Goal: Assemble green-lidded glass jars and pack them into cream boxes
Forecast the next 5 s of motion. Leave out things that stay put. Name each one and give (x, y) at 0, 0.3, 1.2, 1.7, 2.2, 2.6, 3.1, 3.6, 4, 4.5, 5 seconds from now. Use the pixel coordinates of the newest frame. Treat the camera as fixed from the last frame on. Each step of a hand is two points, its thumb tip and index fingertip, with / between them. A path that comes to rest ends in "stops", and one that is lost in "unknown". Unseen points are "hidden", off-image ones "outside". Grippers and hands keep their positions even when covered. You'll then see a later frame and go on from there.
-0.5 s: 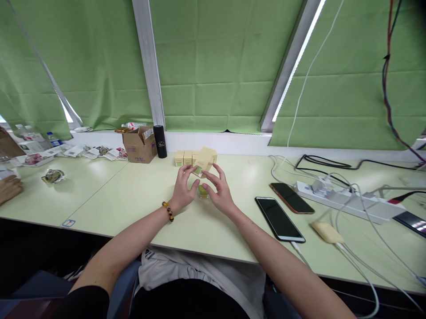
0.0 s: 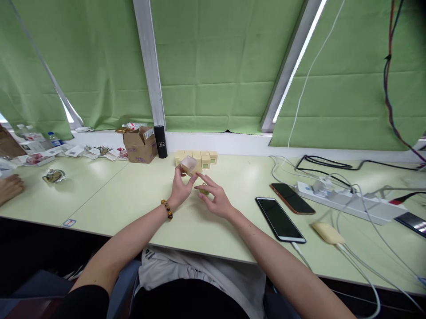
small cream cardboard box: (188, 166) (187, 171) (193, 183) (200, 190) (202, 193) stops
green-lidded glass jar: (203, 191) (203, 191) (208, 188) (211, 173) (209, 177) (206, 182) (203, 187) (203, 189) (203, 189) (203, 189) hidden
left hand: (195, 175)/(187, 166) (188, 175)/(183, 166) (191, 175)/(192, 172) (199, 179)/(200, 174) (200, 180)/(203, 175) (198, 182)/(202, 176) (197, 183)/(203, 176) (198, 183)/(202, 176) (198, 183)/(202, 176) (198, 183)/(199, 177) (201, 186)/(198, 177)
right hand: (200, 193)/(193, 190) (209, 187)/(203, 181) (209, 193)/(208, 187) (211, 178)/(212, 168) (208, 181)/(208, 172) (207, 187)/(207, 180) (207, 184)/(204, 186) (204, 185)/(203, 186) (212, 177)/(208, 179) (209, 183)/(211, 177) (206, 184)/(209, 179)

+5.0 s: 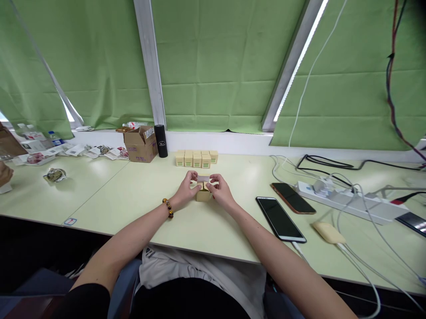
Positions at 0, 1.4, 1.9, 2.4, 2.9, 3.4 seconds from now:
left hand: (202, 185)/(198, 177) (198, 185)/(200, 182) (200, 189)/(200, 189) (198, 190)/(200, 191) (197, 191)/(198, 193) (191, 184)/(198, 182)
right hand: (206, 183)/(209, 179) (208, 185)/(209, 185) (208, 189)/(208, 189) (210, 191)/(209, 192) (212, 193)/(211, 196) (211, 194)/(208, 187)

